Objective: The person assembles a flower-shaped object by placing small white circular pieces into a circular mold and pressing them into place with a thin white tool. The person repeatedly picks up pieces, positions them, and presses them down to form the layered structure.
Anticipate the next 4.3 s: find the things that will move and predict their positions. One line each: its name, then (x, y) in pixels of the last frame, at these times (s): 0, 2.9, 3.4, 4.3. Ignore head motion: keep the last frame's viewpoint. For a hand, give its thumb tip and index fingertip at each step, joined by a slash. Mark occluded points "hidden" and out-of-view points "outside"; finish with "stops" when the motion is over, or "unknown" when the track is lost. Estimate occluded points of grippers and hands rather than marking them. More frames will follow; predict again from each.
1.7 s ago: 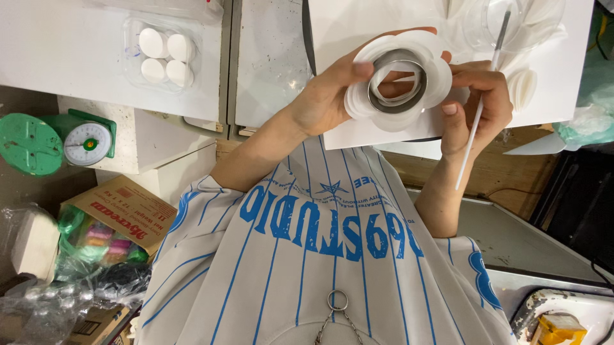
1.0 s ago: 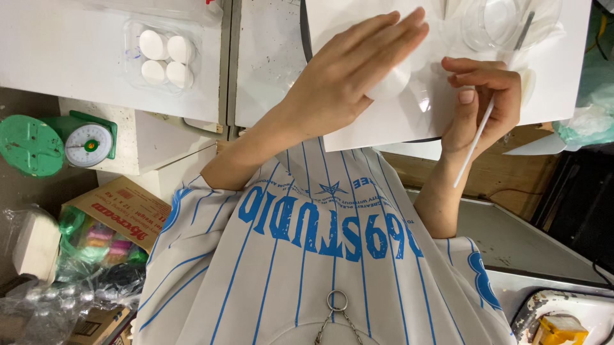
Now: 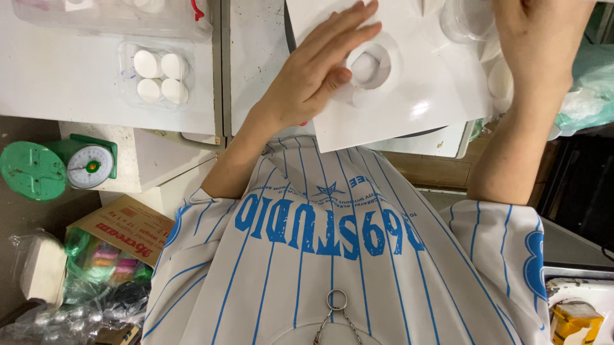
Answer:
thin white brush: hidden (451, 108) (424, 85) (417, 89)
white round paper petal: hidden (363, 33) (367, 87) (363, 89)
left hand: (358, 80)/(378, 31) (346, 23)/(344, 14) (357, 80)/(349, 59) (349, 83)/(346, 73)
right hand: outside/(523, 11) (420, 97)/(427, 87) (385, 66)/(411, 79) (381, 63)/(402, 81)

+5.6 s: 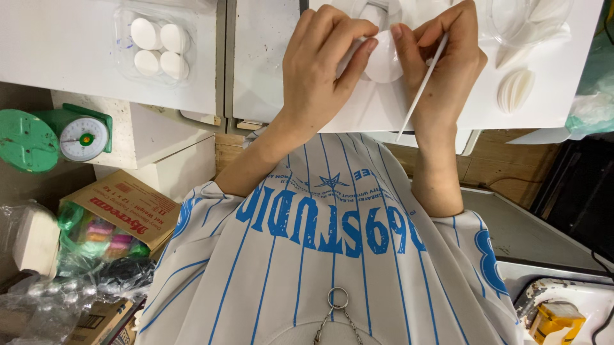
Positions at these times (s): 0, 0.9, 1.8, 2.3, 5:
white paper flower on metal ring mold: (378, 13) (382, 24) (403, 54) (399, 47) (403, 42)
thin white brush: (435, 59) (426, 57) (524, 30) (581, 15) (494, 82)
left hand: (376, 40)/(371, 35) (382, 49)/(370, 42) (382, 77)/(381, 75) (397, 85)/(378, 73) unknown
right hand: (402, 24)/(429, 45) (400, 44)/(422, 60) (499, 86)/(483, 40) (580, 7)/(581, 9) (448, 81)/(457, 66)

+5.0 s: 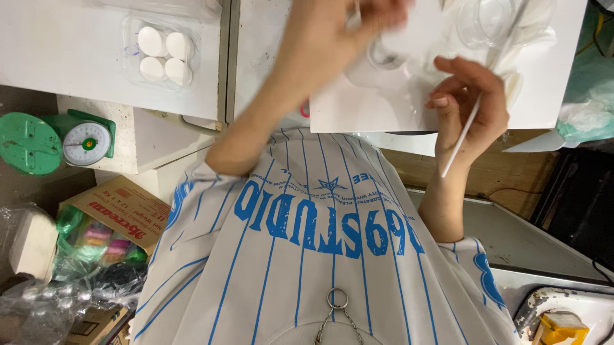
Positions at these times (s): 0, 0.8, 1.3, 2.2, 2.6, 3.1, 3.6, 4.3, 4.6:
thin white brush: (485, 88) (452, 104) (452, 99) (464, 95) (459, 88) (457, 84) (456, 84) (458, 83) (462, 81)
white round paper petal: hidden (381, 101) (383, 93) (396, 87) (391, 83) (389, 85) (390, 78) (390, 80) (391, 86)
right hand: (441, 87)/(450, 73) (404, 94)/(431, 105) (408, 83)/(437, 109) (423, 73)/(446, 97) (413, 70)/(443, 95) (412, 72)/(442, 94) (411, 69)/(441, 92) (409, 68)/(441, 91) (407, 72)/(437, 87)

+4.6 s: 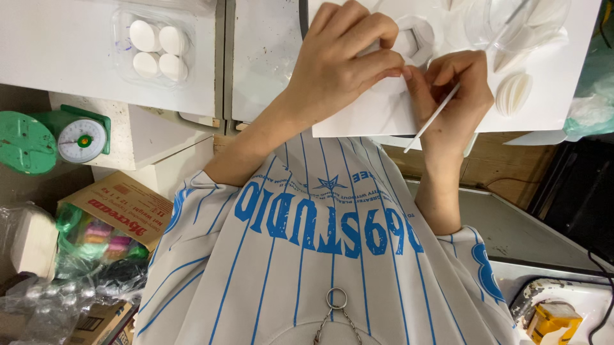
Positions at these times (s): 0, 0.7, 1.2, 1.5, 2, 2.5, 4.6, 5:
white paper flower on metal ring mold: (411, 40) (413, 45) (418, 46) (413, 47) (411, 48) (409, 48) (399, 31) (399, 31)
thin white brush: (466, 76) (488, 93) (587, 42) (550, 75) (482, 136) (473, 138) (455, 121) (481, 88)
left hand: (397, 75)/(390, 65) (399, 77)/(389, 64) (412, 78)/(398, 72) (413, 75)/(385, 72) (410, 85)/(399, 58) (412, 85)/(408, 51) unknown
right hand: (409, 67)/(440, 83) (463, 67)/(473, 46) (572, 5)/(537, 15) (603, 46)/(577, 33) (465, 109)/(471, 114) (461, 111)/(461, 116) (454, 113)/(439, 106) (440, 79)/(450, 78)

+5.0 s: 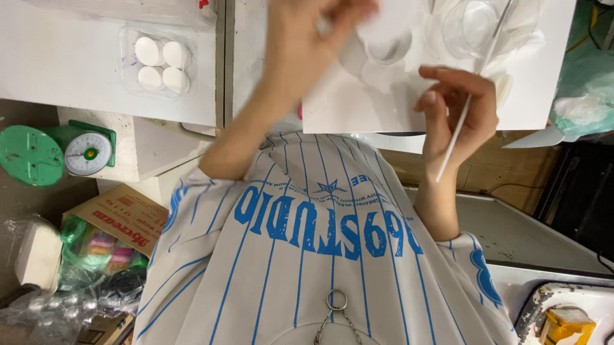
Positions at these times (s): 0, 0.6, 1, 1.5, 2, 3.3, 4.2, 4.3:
white paper flower on metal ring mold: (387, 46) (387, 46) (387, 46) (387, 46) (387, 46) (392, 54) (378, 66) (379, 65)
thin white brush: (471, 94) (438, 78) (437, 79) (439, 80) (428, 80) (555, 66) (458, 146) (455, 147)
white round paper petal: (384, 19) (380, 76) (380, 78) (382, 80) (383, 78) hidden hidden hidden
left hand: (375, 35)/(376, 19) (369, 63)/(365, 51) (368, 63)/(368, 58) (387, 70)/(382, 64) (380, 75)/(373, 64) (384, 89)/(369, 76) (387, 103)/(396, 40) (386, 102)/(396, 40)
right hand: (432, 86)/(441, 85) (404, 55)/(424, 84) (401, 57)/(424, 82) (397, 62)/(425, 83) (398, 70)/(413, 90) (545, 35)/(518, 47) (445, 130)/(432, 112) (438, 135)/(424, 118)

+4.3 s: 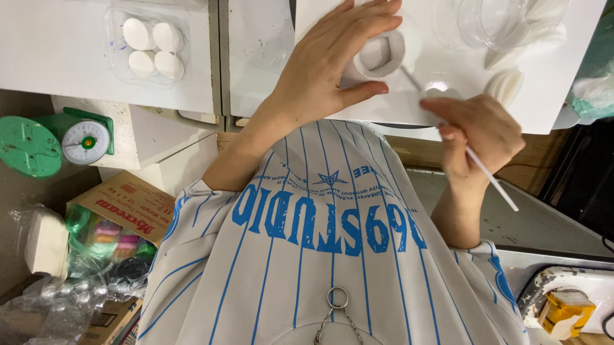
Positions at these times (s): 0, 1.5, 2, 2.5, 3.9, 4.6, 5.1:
white paper flower on metal ring mold: (377, 53) (369, 56) (369, 56) (369, 56) (372, 33) (347, 34) (360, 41)
thin white brush: (460, 139) (442, 125) (440, 125) (485, 103) (495, 111) stops
white round paper petal: hidden hidden hidden (418, 19) (430, 93) (437, 91) (436, 93)
right hand: (441, 127)/(426, 108) (429, 137)/(426, 94) (427, 136)/(425, 95) (456, 123)/(461, 90) (461, 101)/(479, 115) (469, 100)/(486, 115) (467, 100)/(484, 115)

